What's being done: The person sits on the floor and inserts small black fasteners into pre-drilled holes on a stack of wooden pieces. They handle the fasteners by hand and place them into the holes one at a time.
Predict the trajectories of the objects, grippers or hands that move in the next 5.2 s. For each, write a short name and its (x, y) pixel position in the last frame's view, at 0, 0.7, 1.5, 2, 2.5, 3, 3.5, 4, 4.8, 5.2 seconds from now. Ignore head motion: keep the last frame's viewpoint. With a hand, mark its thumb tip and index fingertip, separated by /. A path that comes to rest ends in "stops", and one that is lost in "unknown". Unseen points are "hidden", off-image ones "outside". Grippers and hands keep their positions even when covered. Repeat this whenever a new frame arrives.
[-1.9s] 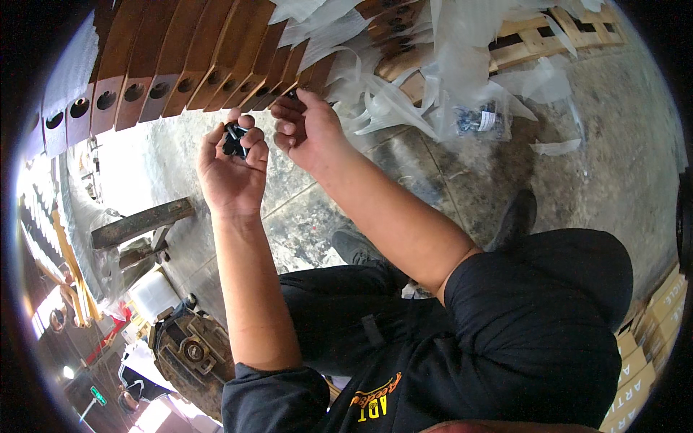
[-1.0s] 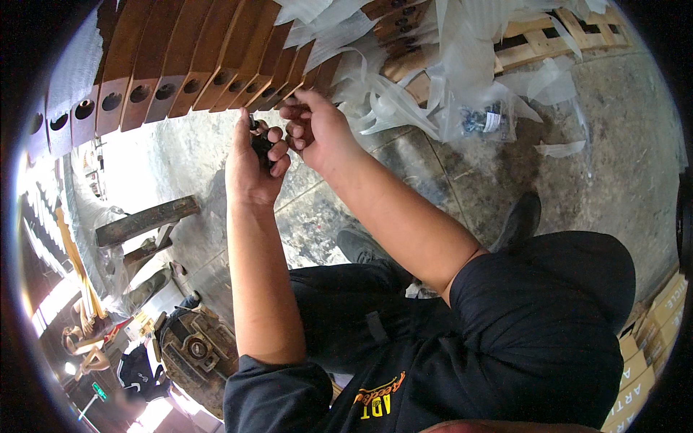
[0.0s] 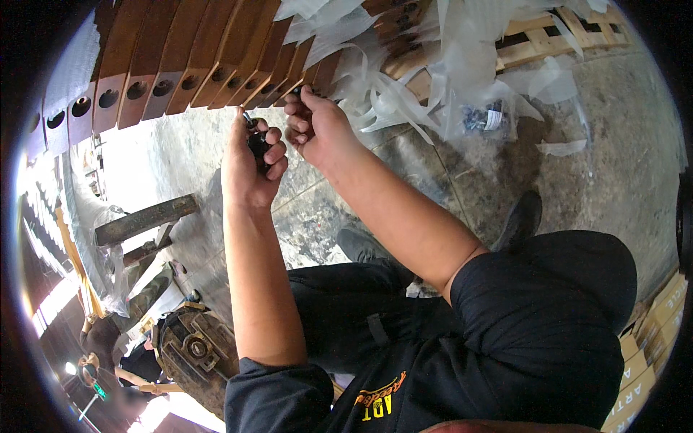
handful of black fasteners: (258, 145) (262, 146) (256, 147) (264, 143) (282, 131) (274, 130) (284, 126) (273, 126) hidden hidden
black threaded fastener: (298, 92) (298, 92) (299, 90) (283, 89) hidden hidden hidden hidden hidden hidden
black threaded fastener: (249, 120) (253, 121) (248, 122) (256, 124) (278, 106) (282, 93) (286, 91) (277, 100) (281, 95) (286, 92)
left hand: (235, 112)/(259, 126) (244, 114)/(264, 125) (239, 117)/(260, 125) (247, 116)/(267, 132) (271, 103)/(289, 115) (272, 101)/(283, 102) (282, 98)/(288, 101) (267, 100)/(277, 102) (241, 126)/(251, 129) (243, 123)/(253, 126)
right hand: (306, 84)/(292, 97) (301, 88)/(291, 97) (308, 83)/(296, 95) (274, 108)/(277, 111) (283, 110)/(287, 105) (284, 92)/(290, 95) (293, 87)/(297, 89) (286, 87)/(286, 97) (289, 83)/(281, 101) (299, 84)/(283, 101)

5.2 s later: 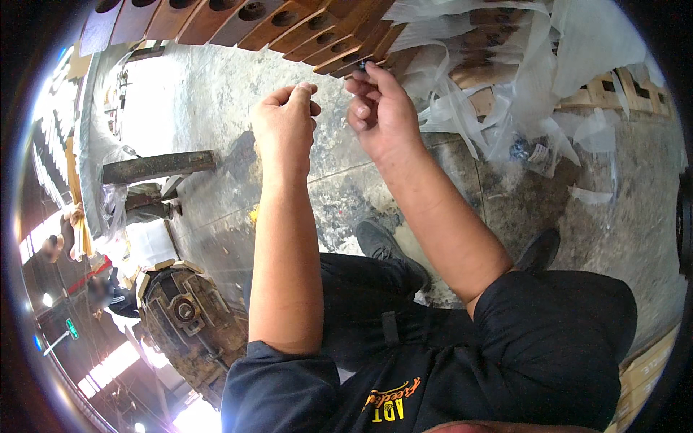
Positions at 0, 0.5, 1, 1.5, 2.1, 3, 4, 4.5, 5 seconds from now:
handful of black fasteners: hidden hidden hidden (310, 111) (297, 108) stops
left hand: (307, 85)/(316, 91) (312, 81)/(320, 88) (311, 81)/(320, 87) (310, 80)/(323, 84) (290, 85)/(310, 73) stops

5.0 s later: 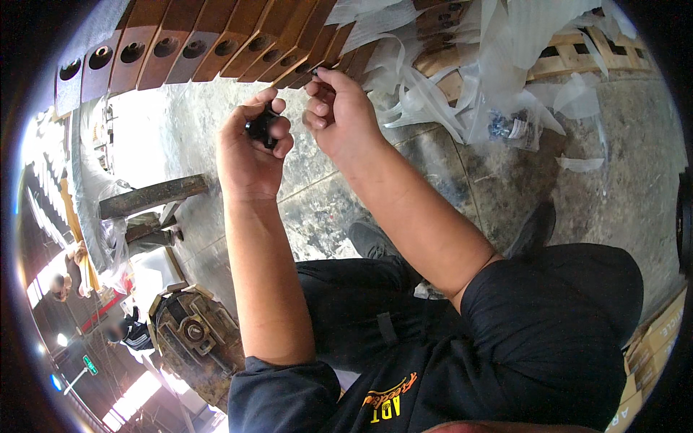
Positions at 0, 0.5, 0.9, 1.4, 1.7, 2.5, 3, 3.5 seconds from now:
left hand: (254, 104)/(270, 92) (254, 104)/(270, 92) (247, 103)/(264, 90) (246, 103)/(262, 89) (242, 110)/(257, 97) (246, 110)/(264, 95) (243, 106)/(262, 91) (254, 94)/(277, 112)
right hand: (328, 67)/(319, 77) (325, 68)/(316, 79) (326, 65)/(313, 78) (318, 69)/(319, 76) (315, 73)/(330, 65) (314, 70)/(315, 83) (308, 77)/(296, 103) (274, 116)/(270, 100)

